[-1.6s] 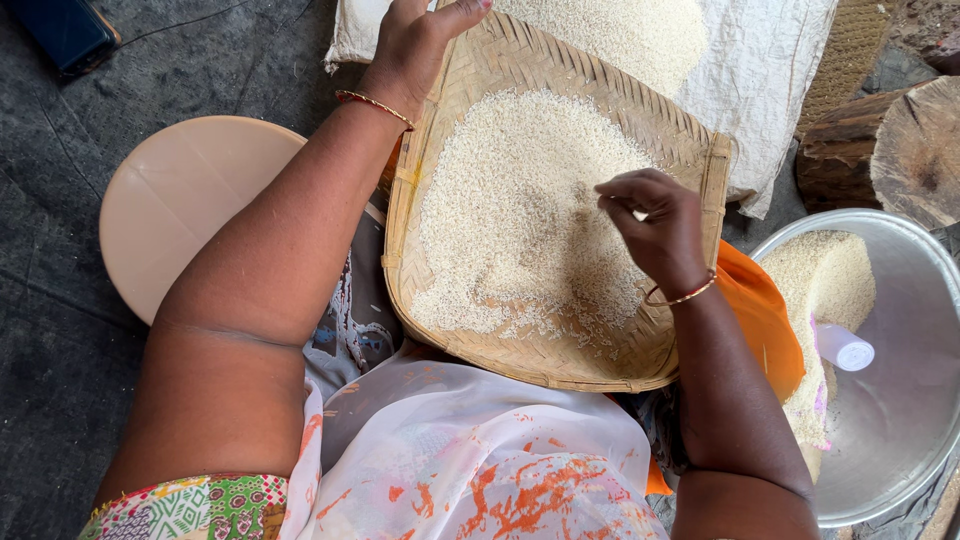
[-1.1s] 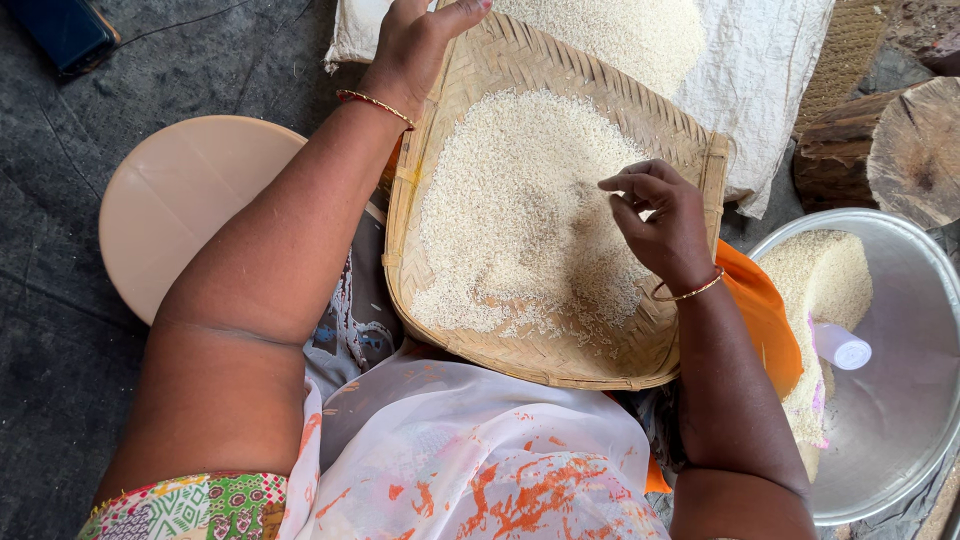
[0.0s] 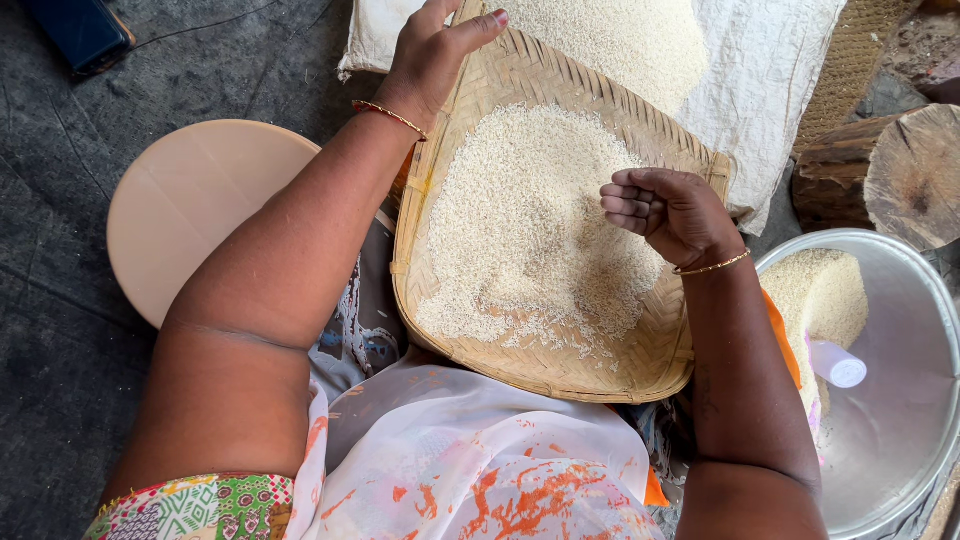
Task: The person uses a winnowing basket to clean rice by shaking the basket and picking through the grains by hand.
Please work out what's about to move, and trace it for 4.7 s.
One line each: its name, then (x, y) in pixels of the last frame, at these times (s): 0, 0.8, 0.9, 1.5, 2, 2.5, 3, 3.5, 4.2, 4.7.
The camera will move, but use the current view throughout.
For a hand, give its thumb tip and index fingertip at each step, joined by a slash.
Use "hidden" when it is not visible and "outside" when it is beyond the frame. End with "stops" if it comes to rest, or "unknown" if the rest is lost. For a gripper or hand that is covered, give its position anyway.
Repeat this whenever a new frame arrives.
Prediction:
left hand: (500, 27)/outside (499, 23)/outside (498, 24)/outside (509, 26)/outside (502, 24)/outside (498, 26)/outside (495, 29)/outside (495, 28)/outside (497, 28)/outside (492, 29)/(491, 5)
right hand: (646, 171)/(622, 177) (733, 197)/(737, 178) (698, 187)/(698, 173) (493, 223)/(489, 211) (587, 226)/(561, 232) (583, 227)/(566, 229) (594, 210)/(594, 202) (594, 212)/(594, 203) (583, 216)/(587, 207) (603, 207)/(602, 203)

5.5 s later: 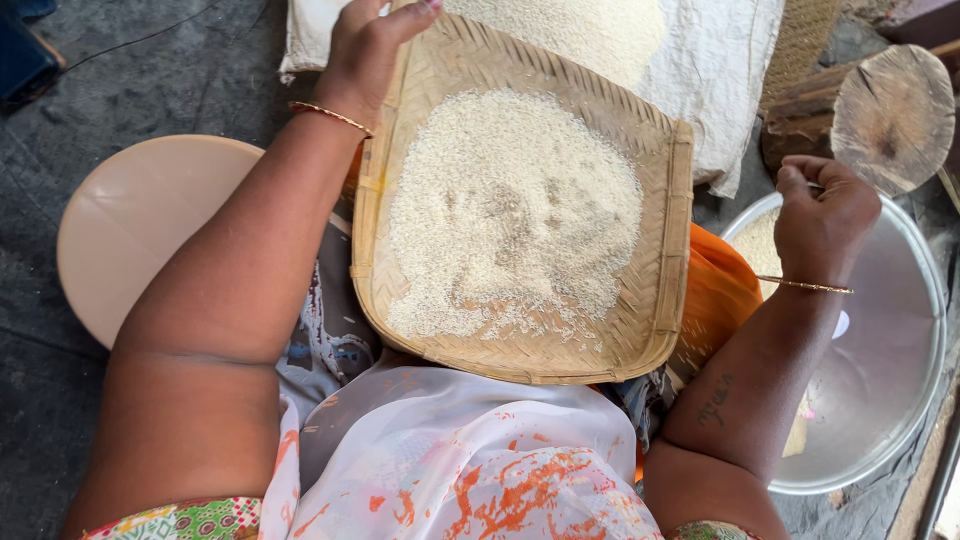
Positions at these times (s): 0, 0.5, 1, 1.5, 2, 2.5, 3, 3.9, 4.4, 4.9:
right hand: (791, 174)/(789, 163) (657, 179)/(644, 172) (592, 176)/(569, 109) (564, 177)/(549, 131) (557, 257)/(489, 272) (493, 132)/(479, 97) (453, 317)/(432, 286) (456, 337)/(460, 330) (614, 269)/(595, 257) (518, 317)/(486, 321)

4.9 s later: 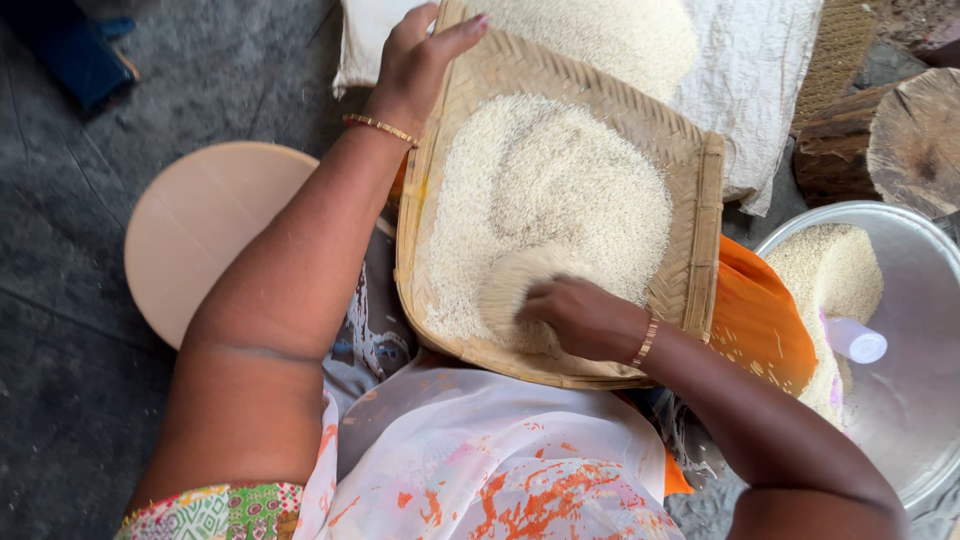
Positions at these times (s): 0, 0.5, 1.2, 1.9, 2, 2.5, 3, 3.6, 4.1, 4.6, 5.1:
left hand: (480, 24)/outside (455, 12)/(455, 1) (460, 0)/outside (454, 6)/outside outside (460, 6)/outside (460, 3)/outside (468, 15)/(466, 10) (465, 15)/(470, 11) (465, 14)/outside (464, 19)/outside
right hand: (551, 318)/(520, 321) (668, 184)/(652, 172) (673, 171)/(664, 155) (583, 218)/(575, 198) (598, 199)/(594, 186) (606, 211)/(595, 196) (631, 194)/(623, 173) (550, 295)/(560, 238) (609, 250)/(603, 242) (552, 308)/(542, 300) (546, 336)/(518, 322)

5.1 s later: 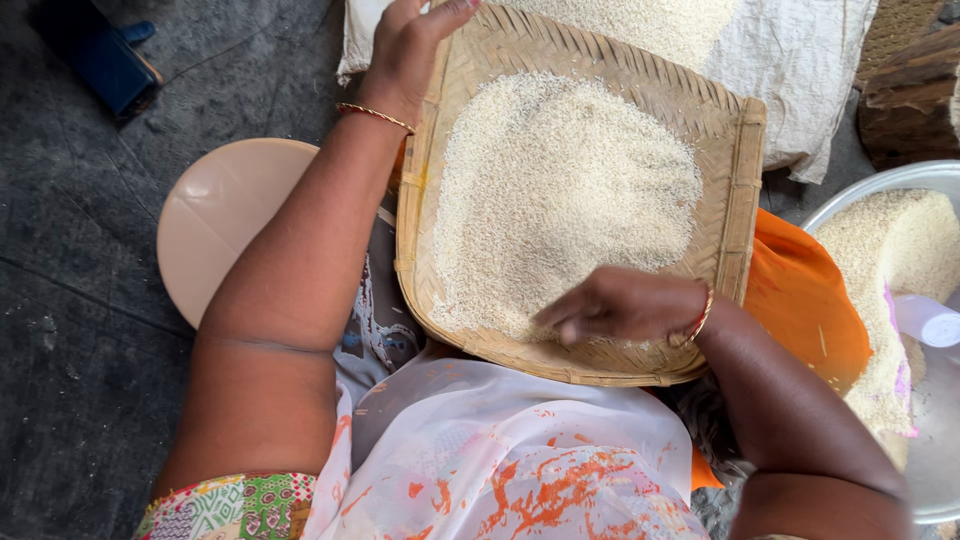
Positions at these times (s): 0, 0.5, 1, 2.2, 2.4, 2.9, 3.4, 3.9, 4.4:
right hand: (566, 335)/(539, 320) (518, 350)/(485, 308) (602, 218)/(584, 171) (607, 317)/(571, 301) (647, 220)/(634, 201) (567, 157)/(555, 108) (562, 165)/(558, 151) (616, 124)/(593, 135) (621, 131)/(587, 136)

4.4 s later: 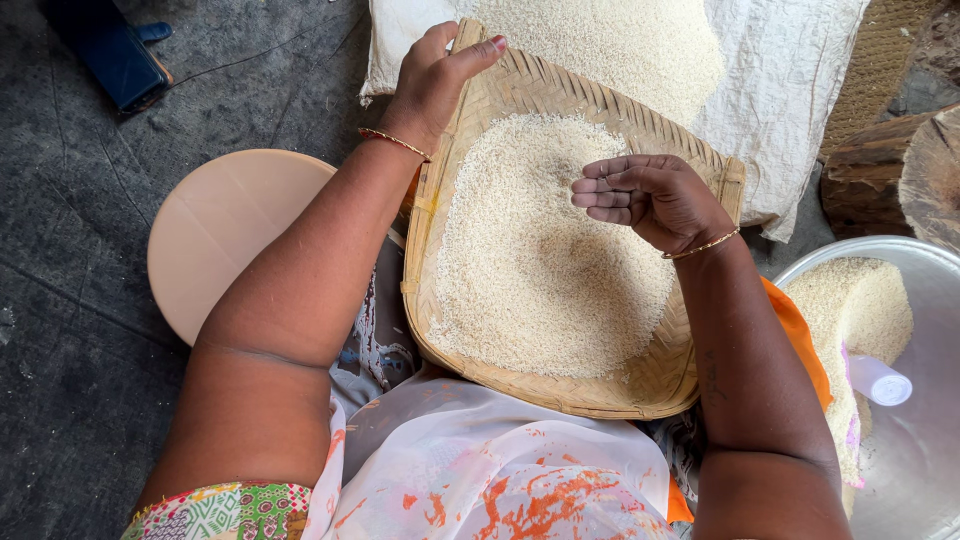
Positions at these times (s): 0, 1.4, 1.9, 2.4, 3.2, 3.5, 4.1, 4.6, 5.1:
left hand: (497, 52)/(460, 24) (497, 49)/(466, 23) (500, 52)/(481, 6) (496, 49)/(493, 38) (497, 53)/(488, 26) (497, 54)/(489, 25) (497, 51)/(489, 25) (496, 51)/(487, 29) (494, 53)/(488, 34)
right hand: (622, 169)/(591, 170) (632, 181)/(604, 145) (537, 306)/(523, 295) (516, 306)/(514, 297) (585, 241)/(553, 243) (587, 258)/(549, 246) (572, 257)/(550, 232) (580, 239)/(551, 236) (570, 254)/(548, 238)

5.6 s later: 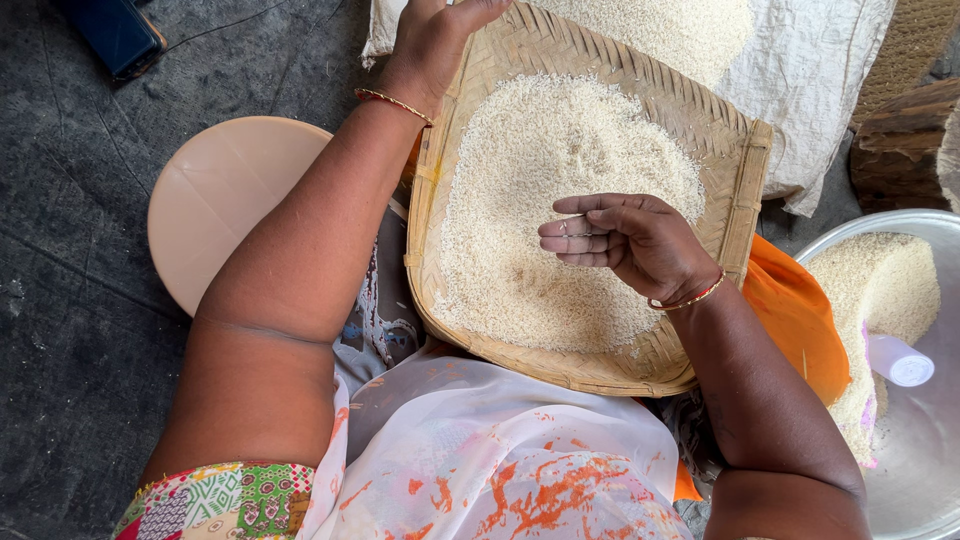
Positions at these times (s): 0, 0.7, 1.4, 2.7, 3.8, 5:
right hand: (597, 217)/(560, 208) (602, 214)/(582, 181) (626, 211)/(599, 188) (680, 187)/(672, 155) (604, 192)/(631, 122) (656, 325)/(624, 321)

